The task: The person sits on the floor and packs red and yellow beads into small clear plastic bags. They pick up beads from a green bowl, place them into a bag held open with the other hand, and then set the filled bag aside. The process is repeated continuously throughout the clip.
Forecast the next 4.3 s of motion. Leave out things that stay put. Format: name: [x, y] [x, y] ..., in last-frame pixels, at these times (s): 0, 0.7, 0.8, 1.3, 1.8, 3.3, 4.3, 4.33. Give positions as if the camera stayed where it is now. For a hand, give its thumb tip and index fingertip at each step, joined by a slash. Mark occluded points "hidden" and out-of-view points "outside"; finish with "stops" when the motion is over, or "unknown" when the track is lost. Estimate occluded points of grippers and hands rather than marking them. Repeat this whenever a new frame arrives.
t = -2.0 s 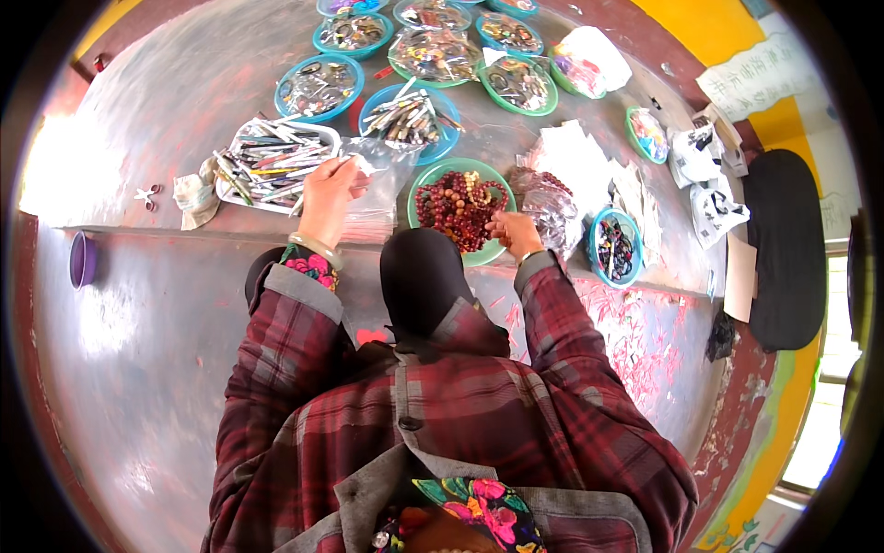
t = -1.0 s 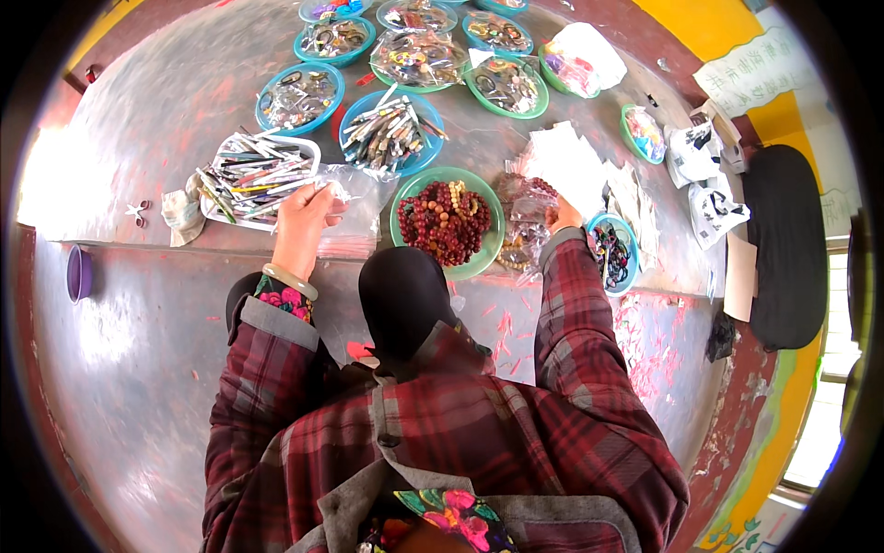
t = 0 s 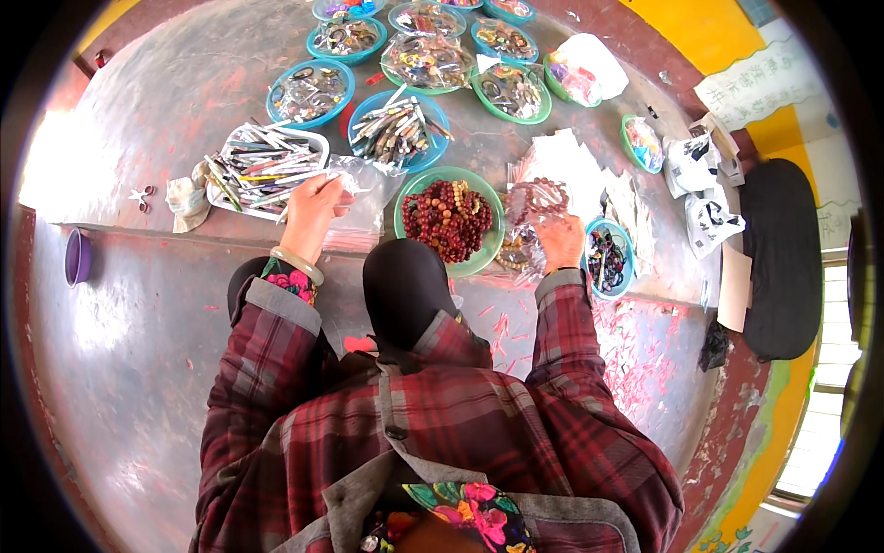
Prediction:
bunch of empty clear plastic bags: [365, 184] [362, 182] [361, 181] [354, 182] [354, 178] [359, 172] [351, 170] [351, 170]
small clear bead bag: [535, 205] [461, 219] [459, 218] [460, 213] [462, 201] [393, 231] [382, 203] [382, 203]
left hand: [342, 178]/[349, 184] [340, 176]/[346, 188] [338, 177]/[346, 185] [332, 180]/[339, 186] [331, 177]/[339, 186] [335, 167]/[351, 170] [316, 160]/[338, 160] [319, 161]/[341, 161]
right hand: [567, 213]/[558, 197] [512, 199]/[510, 192] [512, 202]/[512, 195] [456, 249]/[460, 244] [481, 214]/[485, 215] [418, 194]/[423, 192] [414, 152]/[411, 157] [412, 153]/[408, 158]

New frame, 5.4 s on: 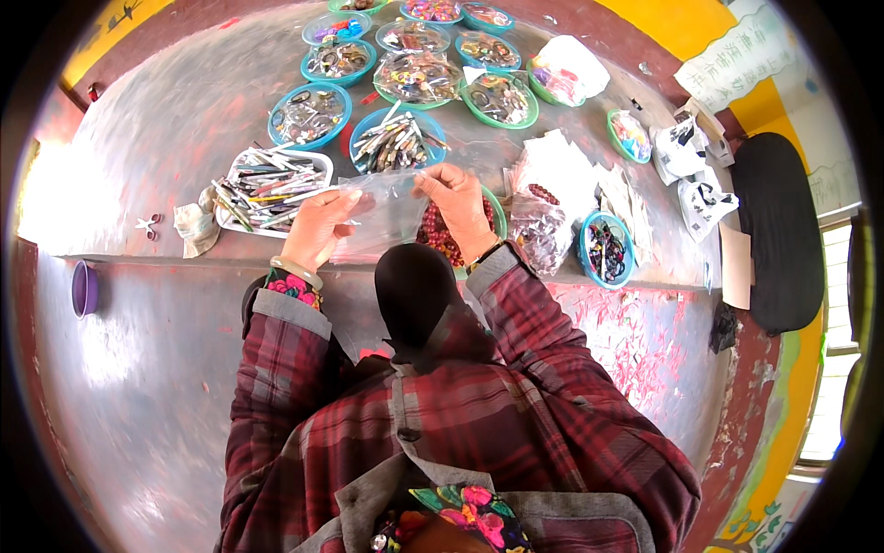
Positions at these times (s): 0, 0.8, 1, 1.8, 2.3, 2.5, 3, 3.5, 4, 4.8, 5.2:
bunch of empty clear plastic bags: [378, 210] [358, 195] [358, 196] [354, 200] [353, 199] [356, 199] [357, 200] [359, 197] stops
dark red bead bracelet: [543, 194] [538, 193] [542, 196] [470, 239] hidden hidden hidden hidden hidden hidden hidden
small clear bead bag: [536, 221] [536, 221] [536, 221] [536, 221] [536, 221] [536, 221] [533, 217] [502, 201] [460, 212] [463, 211] [457, 196]
left hand: [353, 193]/[360, 198] [326, 194]/[334, 191] [329, 194]/[337, 191] [326, 193]/[333, 189] [325, 193]/[332, 189] [328, 194]/[335, 191] stops
right hand: [419, 180]/[419, 181] [546, 200]/[544, 198] [550, 196]/[550, 194] [476, 241]/[480, 238] [544, 227]/[550, 206] [542, 220]/[538, 201] [555, 202]/[550, 198] [522, 192]/[517, 187] [487, 234]/[482, 235] [495, 198]/[498, 201] [486, 171]/[486, 176]

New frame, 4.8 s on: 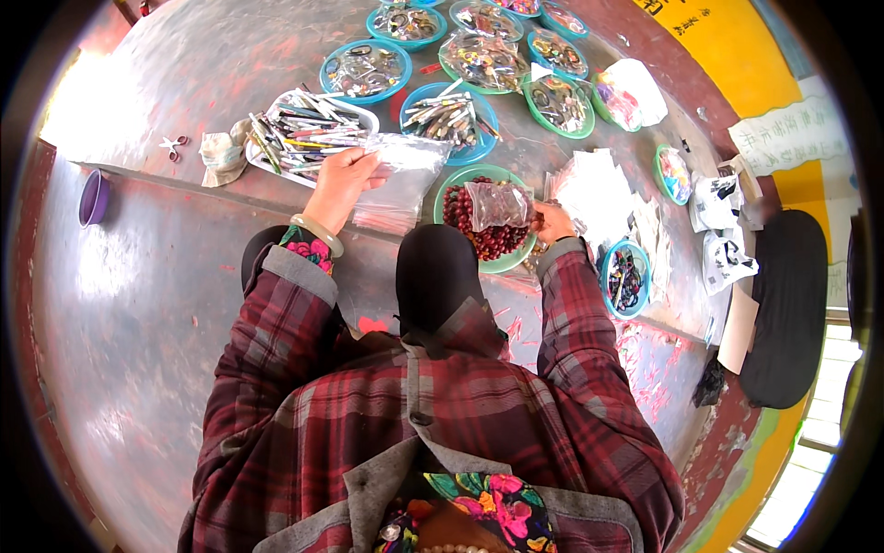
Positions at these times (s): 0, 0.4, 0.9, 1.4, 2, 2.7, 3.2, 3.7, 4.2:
bunch of empty clear plastic bags: [406, 163] [404, 163] [405, 162] [405, 163] [404, 165] [379, 165] [386, 179] [377, 171] [376, 194]
small clear bead bag: [500, 205] [503, 189] [521, 184] [533, 187] [508, 192] [407, 182] [402, 177] [392, 166] [388, 189]
left hand: [377, 155]/[385, 157] [376, 155]/[386, 154] [379, 154]/[388, 153] [380, 154]/[389, 157] [383, 151]/[391, 152] [372, 136]/[392, 152] [392, 157]/[399, 155] [375, 164]/[368, 161] [354, 199]/[350, 200]
right hand: [533, 200]/[536, 204] [535, 172]/[534, 177] [541, 169]/[544, 172] [563, 176]/[568, 179] [541, 189]/[543, 186] [427, 144]/[419, 137] [430, 141]/[425, 100] [424, 122]/[421, 123] [428, 155]/[424, 145]

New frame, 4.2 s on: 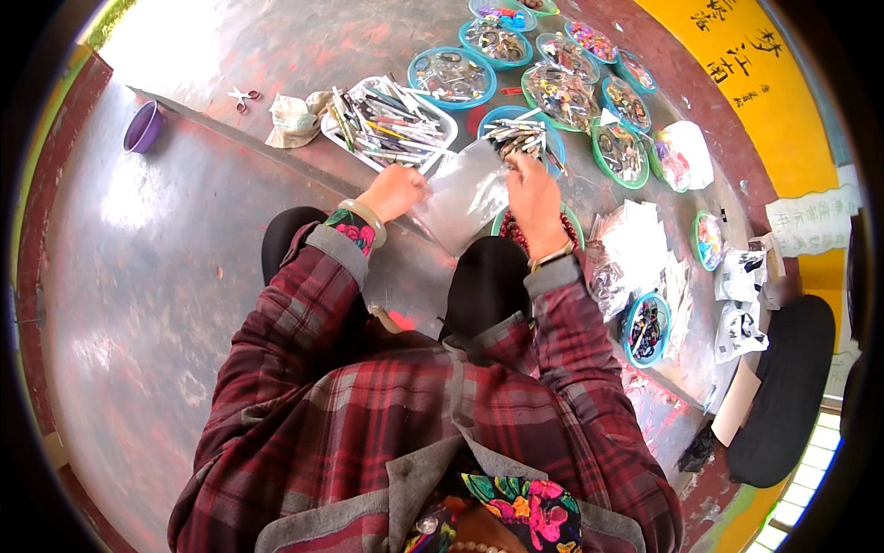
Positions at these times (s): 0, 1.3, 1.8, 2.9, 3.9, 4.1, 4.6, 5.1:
clear zip bead bag: hidden [601, 274] [601, 274] [604, 268] [600, 285] [583, 258] [531, 248] [529, 248]
left hand: [426, 195]/[421, 194] [435, 195]/[434, 194] [419, 201]/[407, 190] [425, 134]/[431, 145] [433, 140]/[437, 150] stops
right hand: [510, 172]/[507, 161] [444, 261]/[445, 255] [441, 258]/[444, 258] [589, 265]/[588, 271] [616, 303]/[609, 281] [607, 278]/[597, 257] [577, 270]/[566, 262] [549, 280]/[550, 279]

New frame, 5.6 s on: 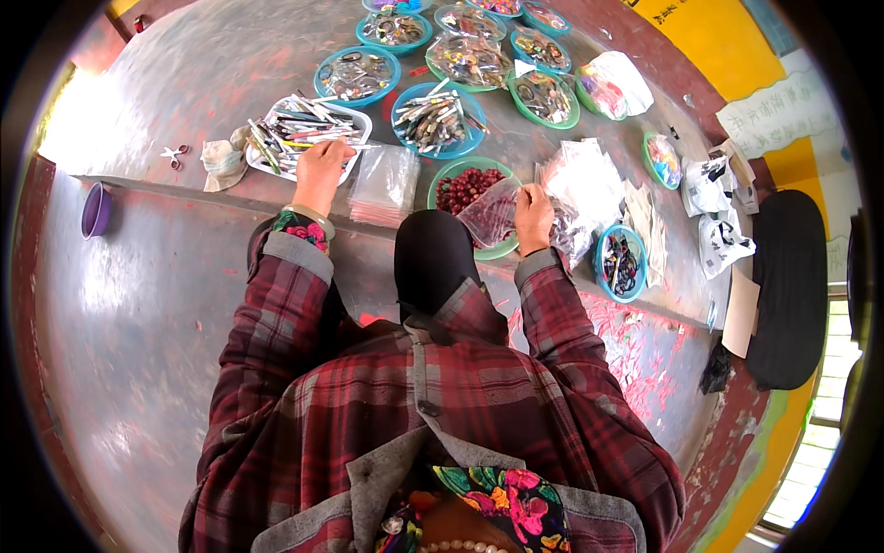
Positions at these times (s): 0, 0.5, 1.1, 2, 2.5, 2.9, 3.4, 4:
clear zip bead bag: [492, 212] [493, 197] [496, 174] [399, 138] [405, 134] [393, 131] [407, 134] [403, 137]
left hand: [342, 140]/[350, 150] [344, 138]/[353, 149] [356, 142]/[361, 147] [378, 139]/[388, 135] [355, 134]/[371, 133] [339, 133]/[355, 132] stops
right hand: [521, 189]/[524, 190] [515, 169]/[518, 167] [516, 148]/[518, 144] [440, 171]/[439, 160] [481, 196]/[480, 190] [560, 269]/[558, 271] [561, 261]/[550, 259] [578, 260]/[574, 257]

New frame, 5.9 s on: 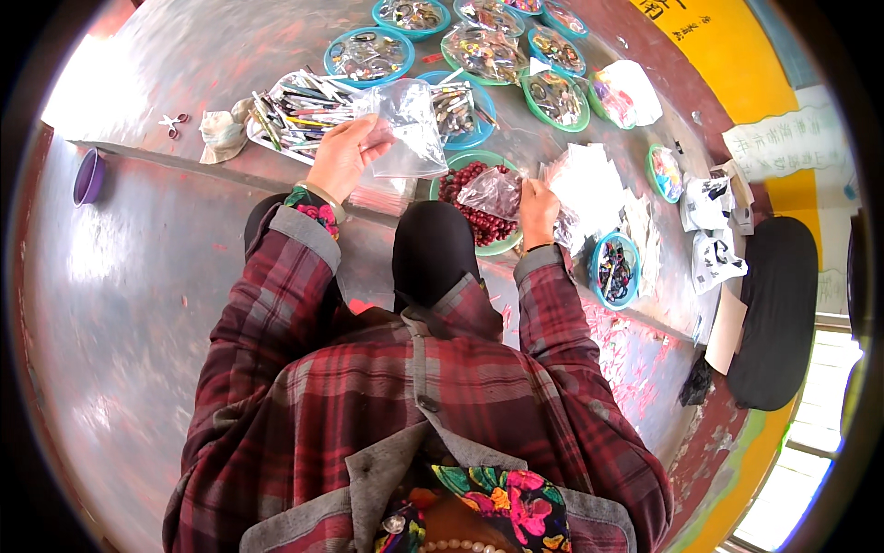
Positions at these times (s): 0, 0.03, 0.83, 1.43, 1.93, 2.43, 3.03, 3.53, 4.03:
clear zip bead bag: [402, 129] [402, 129] [404, 130] [407, 129] [413, 109] [413, 137] [417, 132] [421, 141] [419, 123]
small clear bead bag: [492, 192] [491, 190] [522, 191] [478, 166] [434, 171] [413, 160] [419, 140] [423, 149] [419, 128]
left hand: [365, 119]/[377, 119] [366, 119]/[379, 119] [374, 120]/[383, 119] [384, 120]/[395, 121] [385, 111]/[401, 117] [405, 135]/[416, 132] [389, 116]/[399, 113] [367, 111]/[378, 109] [382, 125]/[388, 121]
right hand: [527, 184]/[526, 188] [525, 178]/[526, 182] [545, 168]/[546, 168] [487, 149]/[475, 139] [415, 134]/[408, 130] [425, 92]/[425, 72] [440, 118]/[436, 112] [451, 120]/[444, 115] [459, 102]/[452, 96]

